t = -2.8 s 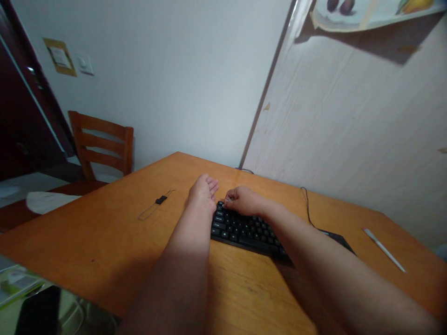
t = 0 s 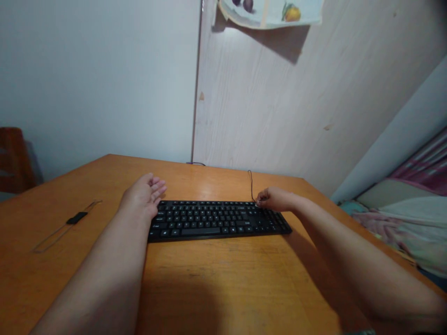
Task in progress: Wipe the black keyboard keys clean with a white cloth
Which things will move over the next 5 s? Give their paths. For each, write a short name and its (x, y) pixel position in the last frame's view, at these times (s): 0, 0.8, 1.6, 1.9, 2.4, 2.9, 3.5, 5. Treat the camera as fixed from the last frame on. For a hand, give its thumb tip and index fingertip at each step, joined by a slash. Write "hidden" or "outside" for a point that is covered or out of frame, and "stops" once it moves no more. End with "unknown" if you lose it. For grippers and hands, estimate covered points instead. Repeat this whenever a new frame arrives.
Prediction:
white cloth: (258, 202) (201, 203) (159, 209) (189, 209) (183, 211) (195, 212) hidden (208, 207)
left hand: (153, 176)/(158, 181) (146, 175)/(157, 179) (143, 175)/(153, 179) (144, 176)/(153, 179) (143, 175)/(151, 179) (144, 175)/(153, 179) (146, 175)/(155, 178) (153, 174)/(158, 179)
right hand: (260, 206)/(260, 208) (201, 206)/(201, 208) (160, 216)/(163, 216) (165, 212)/(168, 213) (159, 212)/(162, 212) (166, 212)/(172, 211) (178, 209)/(181, 207) (209, 210)/(209, 208)

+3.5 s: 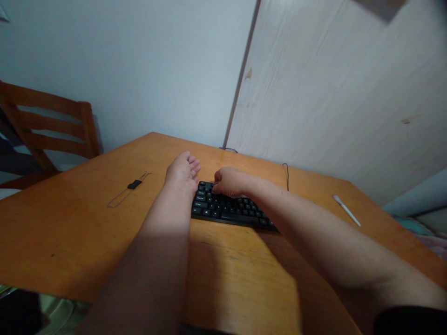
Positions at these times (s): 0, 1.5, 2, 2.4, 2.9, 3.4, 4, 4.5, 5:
white cloth: hidden (244, 193) (256, 198) (265, 199) (276, 201) (285, 200) (283, 202) (269, 200) (249, 182)
left hand: (190, 153)/(197, 157) (196, 153)/(200, 159) (195, 153)/(200, 159) (196, 154)/(201, 159) (198, 154)/(202, 160) (202, 155)/(205, 160) (254, 171)/(251, 178) (258, 181)/(252, 187) (223, 153)/(221, 162)
right hand: (216, 190)/(217, 189) (246, 197)/(244, 195) (259, 200)/(256, 198) (270, 202)/(266, 201) (280, 204)/(276, 203) (288, 203)/(286, 202) (274, 186)/(274, 189) (257, 184)/(256, 184) (240, 184)/(243, 186)

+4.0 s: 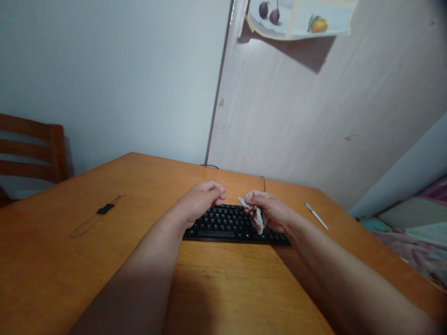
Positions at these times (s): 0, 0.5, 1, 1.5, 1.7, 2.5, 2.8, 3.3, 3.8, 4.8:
white cloth: (255, 215) (241, 215) (224, 199) (182, 207) (178, 206) hidden hidden hidden hidden hidden
left hand: (226, 189)/(225, 195) (231, 197)/(226, 203) (198, 173)/(196, 182) (169, 171)/(172, 177) (169, 171)/(172, 176) (173, 171)/(175, 176) (174, 171)/(175, 176) (177, 171)/(178, 176) (179, 172)/(181, 178) (179, 172)/(182, 178)
right hand: (246, 201)/(247, 203) (229, 200)/(230, 200) (215, 201)/(220, 203) (182, 211)/(186, 213) (176, 211)/(182, 213) (198, 216)/(202, 214) (206, 217)/(210, 215) (222, 218)/(224, 216) (238, 220)/(239, 218) (254, 215)/(255, 214)

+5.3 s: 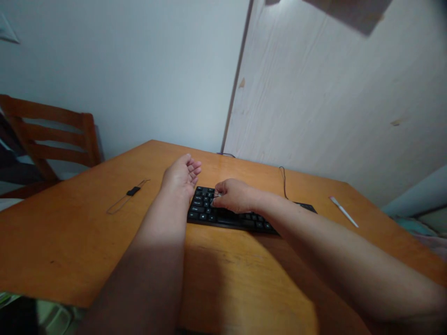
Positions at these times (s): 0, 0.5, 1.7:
right hand: (216, 203)/(218, 203) (191, 202)/(194, 200) (231, 209)/(235, 208)

